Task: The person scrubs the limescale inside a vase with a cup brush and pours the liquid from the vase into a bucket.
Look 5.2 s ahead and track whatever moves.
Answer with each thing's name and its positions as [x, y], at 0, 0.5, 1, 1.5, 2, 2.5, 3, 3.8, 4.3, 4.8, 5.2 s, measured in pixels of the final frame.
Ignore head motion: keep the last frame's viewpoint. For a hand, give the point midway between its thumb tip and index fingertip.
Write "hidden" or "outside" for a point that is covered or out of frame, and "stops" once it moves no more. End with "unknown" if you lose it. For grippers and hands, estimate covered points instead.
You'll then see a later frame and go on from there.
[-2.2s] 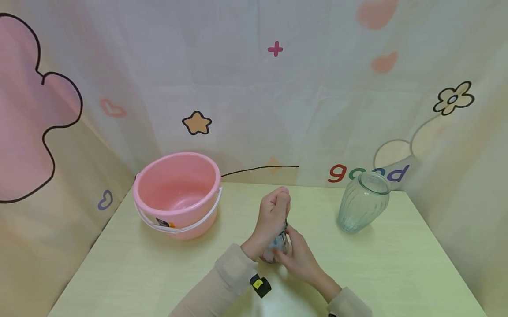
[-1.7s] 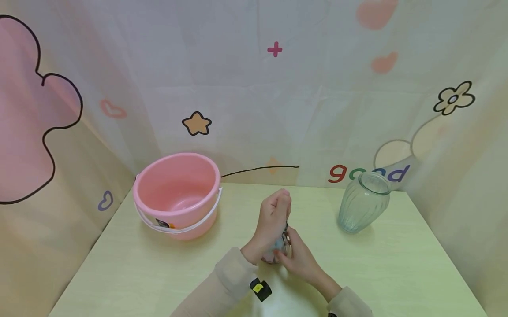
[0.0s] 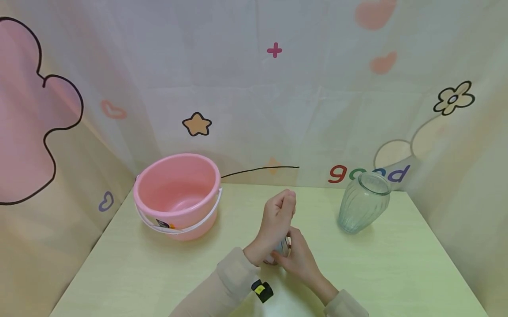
left hand: [291, 201] [289, 194] [290, 199] [290, 202] [290, 193] [288, 200] [287, 201] [288, 203] [288, 199] [288, 190] [289, 198]

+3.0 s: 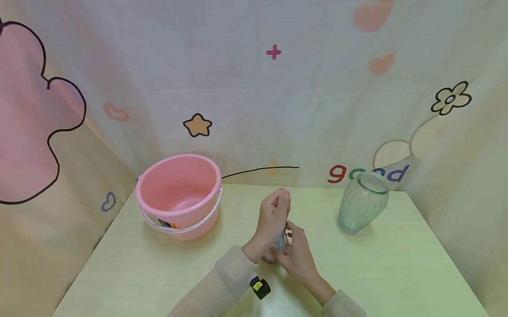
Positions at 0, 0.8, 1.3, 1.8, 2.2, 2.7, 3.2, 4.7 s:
left hand: [286, 200] [288, 202] [287, 198] [287, 189] [288, 197] [289, 198] [289, 195] [287, 200]

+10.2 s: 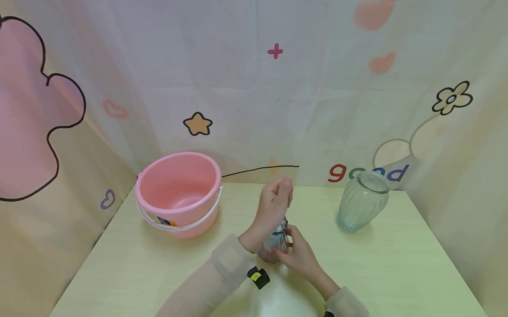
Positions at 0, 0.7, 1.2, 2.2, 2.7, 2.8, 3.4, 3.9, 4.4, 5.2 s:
left hand: [287, 190] [290, 200] [289, 198] [289, 198] [288, 200] [288, 199] [287, 191] [290, 186] [286, 181] [289, 176]

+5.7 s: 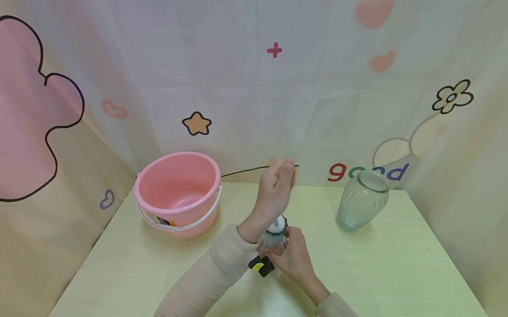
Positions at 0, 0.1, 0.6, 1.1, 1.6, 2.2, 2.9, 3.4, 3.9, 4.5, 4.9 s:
cup brush with blue handle and white sponge head: [278, 217] [278, 216] [279, 207] [282, 201] [281, 196] [278, 202] [252, 179] [249, 190] [250, 194] [248, 197] [244, 203]
left hand: [290, 172] [290, 172] [292, 170] [297, 167] [294, 161] [293, 149] [251, 159] [248, 179] [248, 183] [251, 191] [248, 200]

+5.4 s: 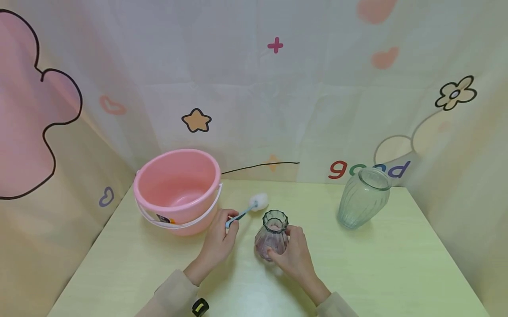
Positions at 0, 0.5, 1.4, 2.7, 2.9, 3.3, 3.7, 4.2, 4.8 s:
cup brush with blue handle and white sponge head: [242, 215] [239, 224] [238, 231] stops
small ribbed purple-gray glass vase: [271, 237] [272, 237] [271, 238] [271, 237] [271, 237] [271, 236] [270, 231] [272, 215] [268, 199]
left hand: [240, 214] [232, 228] [225, 244] [232, 242] [233, 241] [225, 235] [192, 223] [150, 209] [137, 186]
right hand: [277, 236] [277, 235] [277, 233] [274, 233] [274, 233] [274, 233] [273, 228] [273, 213] [269, 199]

